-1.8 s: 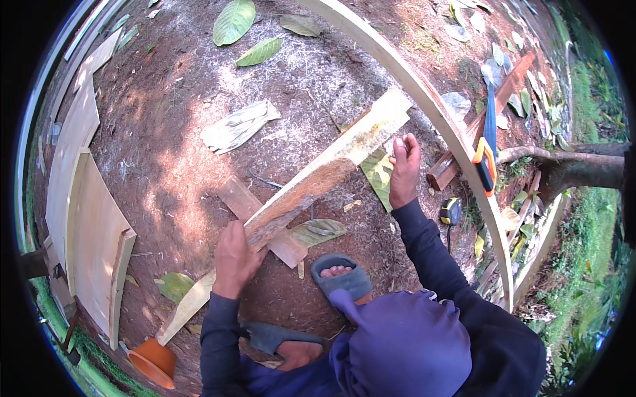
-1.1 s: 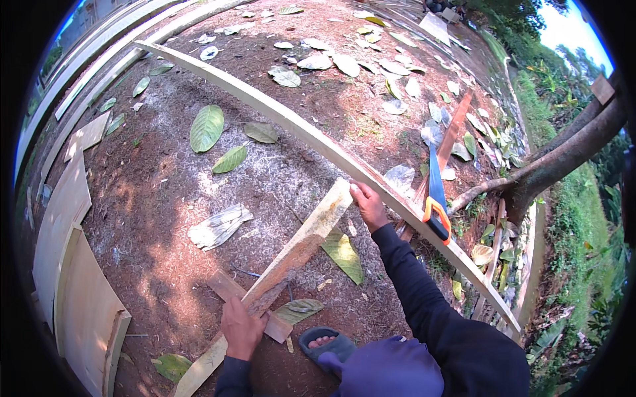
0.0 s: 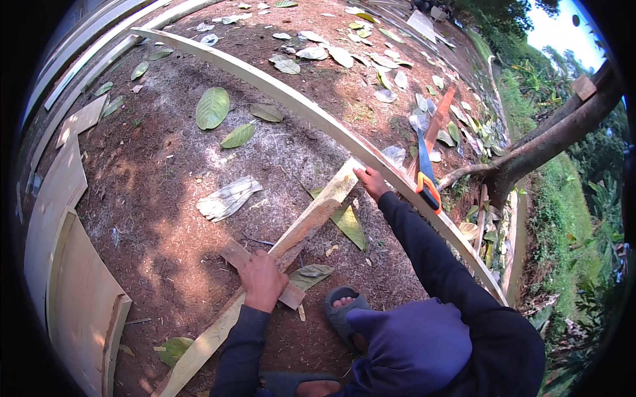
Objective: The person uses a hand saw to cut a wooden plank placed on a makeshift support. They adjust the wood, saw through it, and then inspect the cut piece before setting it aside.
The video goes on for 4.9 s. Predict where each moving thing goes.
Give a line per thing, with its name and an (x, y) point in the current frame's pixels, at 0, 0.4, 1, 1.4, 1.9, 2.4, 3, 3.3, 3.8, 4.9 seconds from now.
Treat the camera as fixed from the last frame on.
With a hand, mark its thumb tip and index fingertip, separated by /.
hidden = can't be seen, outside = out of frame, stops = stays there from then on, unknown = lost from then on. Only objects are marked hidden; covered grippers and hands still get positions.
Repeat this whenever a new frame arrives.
long pale wooden plank: (270, 266) (265, 282) (276, 267) (265, 273) (295, 244) (306, 238) (317, 231) (316, 232) (284, 272) (286, 250)
short bark-edged wood piece: (314, 213) (321, 218) (317, 217) (322, 211) (329, 204) (329, 201) (335, 197) (333, 200) (310, 216) (320, 225)
left hand: (277, 273)/(262, 260) (283, 274)/(267, 258) (275, 287)/(251, 270) (318, 256)/(286, 220) (317, 242)/(302, 212) (313, 241)/(302, 212) (314, 242)/(301, 213) (308, 248)/(297, 217) (308, 248)/(292, 219) (311, 253)/(300, 220)
right hand: (354, 169)/(353, 173) (364, 173)/(363, 174) (360, 181)/(357, 175) (353, 193)/(351, 183) (360, 193)/(354, 181) (359, 190)/(352, 182) (368, 183)/(362, 172) (370, 181)/(360, 173) (372, 176)/(365, 163) (371, 189)/(367, 182)

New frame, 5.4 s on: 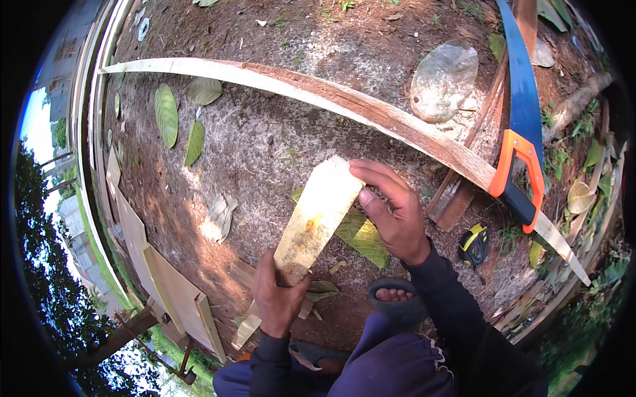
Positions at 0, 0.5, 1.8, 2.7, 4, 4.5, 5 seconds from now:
long pale wooden plank: (252, 316) (255, 315) (251, 327) (273, 296) (247, 326) (252, 332) (257, 338)
short bark-edged wood piece: (312, 221) (320, 218) (312, 236) (325, 210) (293, 259) (276, 280) (279, 270)
left hand: (305, 275)/(276, 247) (305, 274)/(276, 245) (309, 270)/(280, 244) (300, 271)/(265, 249) (254, 289)/(248, 274) (263, 295)/(258, 295) (266, 286)/(259, 288)
right hand: (363, 196)/(355, 172) (372, 190)/(356, 171) (379, 186)/(365, 155) (383, 135)/(379, 117) (382, 162)/(377, 141) (306, 235)/(323, 204) (310, 199)/(315, 175)

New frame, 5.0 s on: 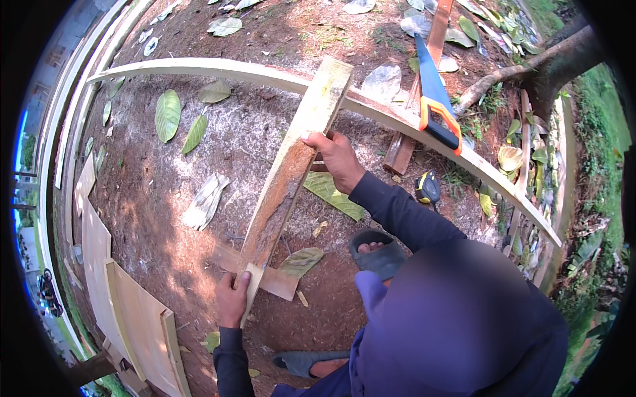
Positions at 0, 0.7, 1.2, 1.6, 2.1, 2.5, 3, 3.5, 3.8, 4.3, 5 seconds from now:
long pale wooden plank: (254, 274) (257, 261) (251, 277) (255, 262) (250, 263) (259, 273) stops
short bark-edged wood piece: (292, 164) (292, 166) (286, 189) (293, 176) (283, 177) (291, 180) (309, 151) (307, 155) (311, 149) (310, 149) (310, 155)
orange-handled hand saw: hidden (426, 81) (440, 80) (456, 119) (289, 199) (293, 276) (319, 277) (320, 272) (318, 272) (313, 279) (305, 268)
left hand: (247, 274)/(238, 283) (255, 262)/(243, 260) (272, 242)/(264, 237) (280, 234)/(273, 235) (278, 235)/(270, 233) (175, 245)/(175, 237) (328, 187)/(296, 175) (324, 185)/(304, 182) stops
right hand: (307, 137)/(305, 136) (415, 128)/(431, 93) (446, 99)/(451, 80) (498, 143)/(494, 121) (406, 327)/(399, 254) (365, 314)/(348, 288) (372, 306)/(355, 284) (372, 307)/(359, 284) (370, 307)/(356, 286) (365, 306)/(351, 286) (357, 299)/(340, 278)

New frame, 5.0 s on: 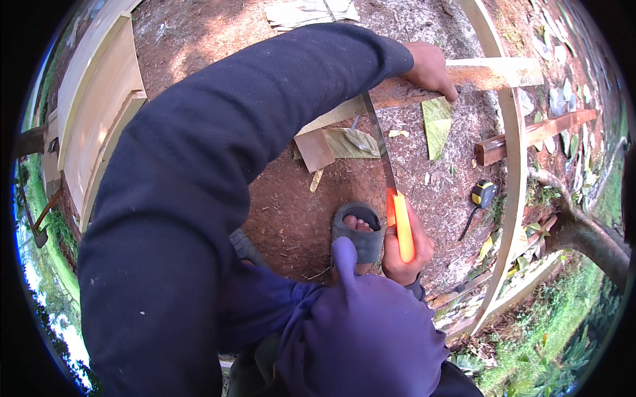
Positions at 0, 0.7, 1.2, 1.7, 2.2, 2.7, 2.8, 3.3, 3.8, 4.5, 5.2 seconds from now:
short bark-edged wood piece: (459, 76) (459, 75) (456, 72) (455, 70) (455, 72) (455, 73) (453, 74) (452, 73) (458, 67) outside (207, 32)
orange-handled hand saw: (384, 151) (377, 134) (380, 146) (361, 127) (381, 175) (379, 141) (387, 176) (385, 178) (340, 65) (358, 83) (365, 81)
left hand: (454, 103)/(425, 85) (451, 104)/(422, 85) (447, 102)/(423, 83) (439, 102)/(434, 95) (439, 94)/(439, 95) (442, 97)/(442, 97) (443, 98)/(435, 92) (445, 105)/(432, 92) (440, 95)/(431, 62) outside (214, 57)/(192, 55)
right hand: (391, 223)/(404, 190) (390, 209)/(401, 174) (394, 219)/(405, 183) (367, 213)/(380, 175) (389, 252)/(403, 224) (391, 218)/(403, 183) (396, 241)/(408, 212) (396, 244)/(406, 214) (352, 174)/(368, 135) (380, 167)/(392, 133) (393, 175)/(396, 142)

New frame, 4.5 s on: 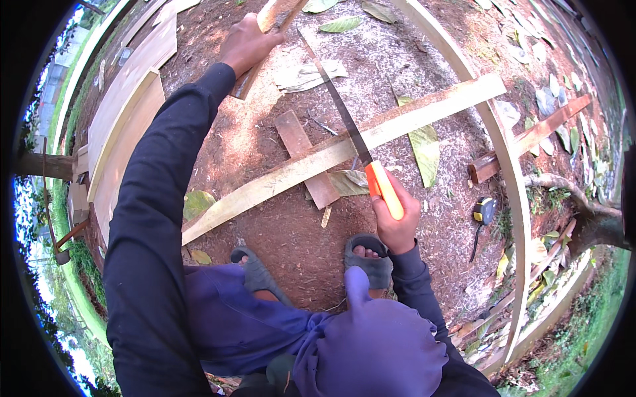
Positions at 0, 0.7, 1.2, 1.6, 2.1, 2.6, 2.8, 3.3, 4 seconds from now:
long pale wooden plank: (338, 151) (338, 151) (338, 151) (324, 162) (319, 156) (320, 154) (320, 154) (313, 156) (320, 150)
short bark-edged wood piece: (270, 28) (229, 93) (164, 127) (195, 120) stops
orange-handled hand saw: (352, 129) (362, 128) (363, 127) (358, 132) (323, 138) (322, 134) (327, 139) (327, 149) (329, 139)
left hand: (282, 38)/(259, 32) (242, 115)/(223, 111) (206, 115)/(191, 117) (309, 155)/(286, 173) (281, 159)/(262, 181) (285, 160)/(268, 182) (281, 163)/(265, 184) (278, 162)/(264, 182) (310, 129)/(278, 127)
right hand: (378, 197)/(384, 166) (393, 204)/(394, 176) (393, 206)/(396, 176) (382, 205)/(388, 171) (353, 204)/(355, 170) (356, 196)/(356, 162) (361, 204)/(360, 169) (360, 207)/(360, 172) (365, 204)/(365, 170)

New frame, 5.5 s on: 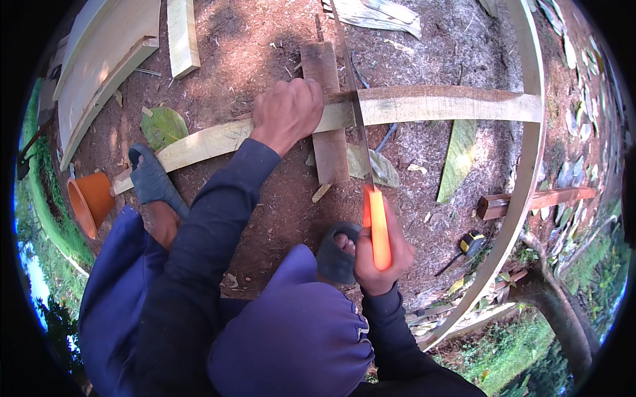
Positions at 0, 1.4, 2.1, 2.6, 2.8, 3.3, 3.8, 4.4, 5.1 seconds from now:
orange-handled hand saw: (362, 134) (358, 130) (359, 105) (361, 105) (374, 189) (361, 132) (357, 97) (354, 179) (358, 104)
left hand: (311, 87)/(299, 100) (311, 85)/(297, 106) (315, 84)/(302, 98) (315, 84)/(300, 101) (311, 82)/(297, 102) (315, 83)/(298, 99) (310, 79)/(297, 96) (301, 80)/(285, 96) (312, 84)/(297, 103)
right hand: (366, 233)/(384, 195) (365, 225)/(380, 186) (368, 204)/(386, 159) (370, 203)/(381, 165) (380, 284)/(390, 254) (366, 225)/(383, 191) (360, 198)/(380, 154) (370, 280)/(383, 249) (366, 201)/(383, 160)

